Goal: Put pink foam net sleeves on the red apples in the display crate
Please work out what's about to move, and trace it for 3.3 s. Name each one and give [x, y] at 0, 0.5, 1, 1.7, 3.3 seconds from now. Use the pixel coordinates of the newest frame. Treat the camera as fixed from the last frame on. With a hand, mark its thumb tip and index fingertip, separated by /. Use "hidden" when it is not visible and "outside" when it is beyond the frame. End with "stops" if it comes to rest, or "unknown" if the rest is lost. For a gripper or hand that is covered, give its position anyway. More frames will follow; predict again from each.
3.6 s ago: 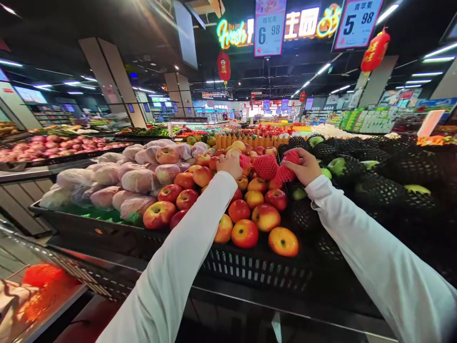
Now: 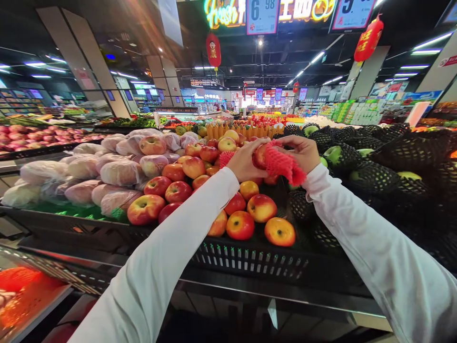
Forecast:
red apple: [261, 157] [264, 155] [267, 155] [269, 153] [274, 152]
pink foam net sleeve: [284, 165] [289, 151] [280, 145] [268, 149] [271, 151]
left hand: [272, 174]/[273, 144] [275, 170]/[266, 148] [271, 148]/[265, 148] [259, 135]/[259, 146] unknown
right hand: [271, 151]/[275, 145] [271, 150]/[263, 148] [280, 139]/[279, 147] [278, 136]/[270, 147] [287, 131]/[289, 142]

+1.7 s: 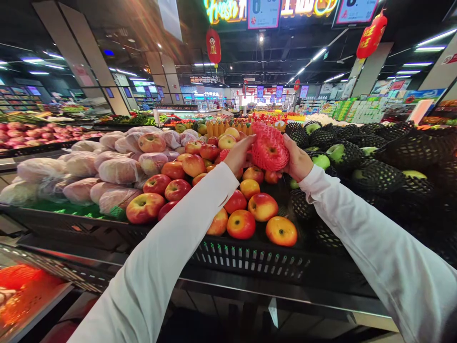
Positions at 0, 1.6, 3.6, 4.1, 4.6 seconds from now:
red apple: [271, 151] [276, 150] [256, 142] [263, 152] [285, 148]
pink foam net sleeve: [270, 147] [273, 149] [256, 144] [263, 150] [285, 146]
right hand: [281, 133]/[272, 144] [290, 128]/[291, 140] [264, 166]/[268, 166] [261, 178]/[270, 130] [276, 145]/[275, 135]

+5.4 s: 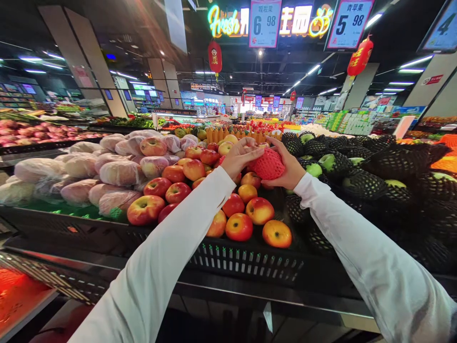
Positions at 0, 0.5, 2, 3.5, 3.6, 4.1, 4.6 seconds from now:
red apple: [268, 165] [270, 169] [291, 149] [266, 193] stops
pink foam net sleeve: [268, 165] [270, 169] [290, 149] [266, 193] [269, 196] stops
red and yellow apple: [259, 211] [259, 211] [262, 211] [235, 146] [240, 145] [265, 170] [269, 167]
left hand: [269, 151]/[254, 148] [266, 153]/[254, 152] [258, 227]/[268, 207] [238, 134]/[233, 140] [244, 137]/[234, 140] [269, 164]/[263, 163] [230, 168]/[230, 163]
right hand: [260, 183]/[262, 139] [262, 174]/[259, 145] [285, 142]/[292, 143] [261, 205]/[263, 183] [259, 193]/[265, 170] [259, 188]/[258, 156] [260, 183]/[269, 155]

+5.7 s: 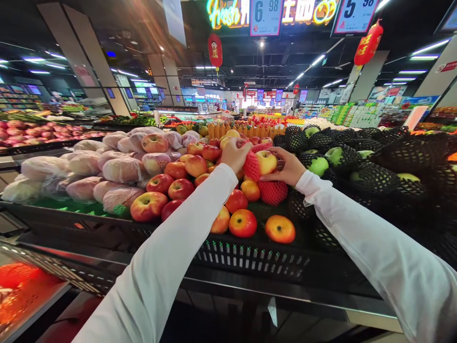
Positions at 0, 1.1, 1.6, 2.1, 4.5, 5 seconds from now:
red and yellow apple: [264, 163] [259, 168] [259, 168] [258, 169] [270, 158] [271, 154]
pink foam net sleeve: [253, 163] [268, 153] [266, 151] [260, 155] [258, 163] [270, 153]
left hand: [248, 144]/[244, 143] [265, 138]/[258, 138] [258, 135]/[254, 141] unknown
right hand: [259, 181]/[262, 154] [273, 148]/[267, 140] [278, 144]/[281, 146] [267, 160]/[275, 160] [267, 167]/[272, 146] [281, 146]/[278, 145]

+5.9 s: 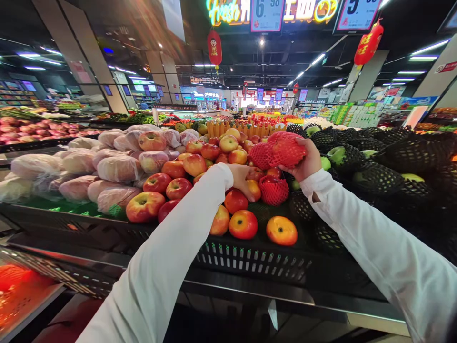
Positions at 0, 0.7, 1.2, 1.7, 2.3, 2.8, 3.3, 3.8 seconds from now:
red apple: [274, 190] [274, 190] [274, 190] [274, 190] [268, 201] [269, 199] [270, 204] [273, 204]
pink foam net sleeve: [274, 191] [274, 191] [274, 191] [274, 191] [267, 202] [269, 201] [271, 206] [273, 206]
red and yellow apple: [288, 152] [277, 151] [250, 175] [248, 179] [252, 183] stops
pink foam net sleeve: [286, 151] [275, 151] [244, 176] [245, 181] [251, 187] stops
small yellow-red apple: [251, 190] [240, 139] [228, 132] [228, 131] [230, 133] [233, 133] [236, 133] [246, 137]
left hand: [250, 200]/[254, 184] [249, 145]/[234, 133] [240, 135]/[222, 126] [239, 136]/[222, 125] [241, 137]/[223, 127] [244, 138]/[228, 127] [246, 138]/[231, 126] [254, 145]/[245, 126]
right hand: [294, 139]/[289, 141] [275, 147]/[284, 138] [244, 189]/[240, 161] [243, 191]/[235, 172] [259, 215]/[267, 179] [265, 205]/[262, 171] [265, 206]/[259, 166] [254, 196]/[264, 155]

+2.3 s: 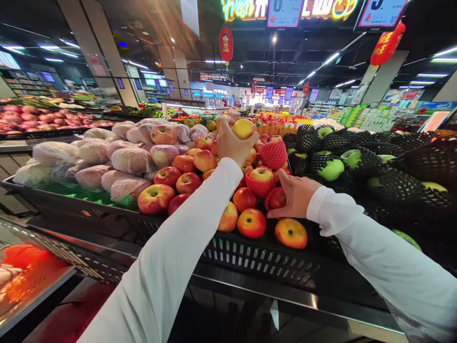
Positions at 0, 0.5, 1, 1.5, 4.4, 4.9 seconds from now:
small yellow-red apple: [243, 130] [246, 130] [249, 130] [259, 134] [300, 154] [301, 153]
left hand: [252, 134]/[235, 123] [256, 136]/[240, 123] [258, 136]/[244, 123] [266, 143]/[258, 124] unknown
right hand: [267, 214]/[276, 178] [274, 206]/[271, 170] [274, 206]/[269, 165] [263, 196]/[275, 154] [278, 169]/[296, 146] [279, 167]/[296, 147]

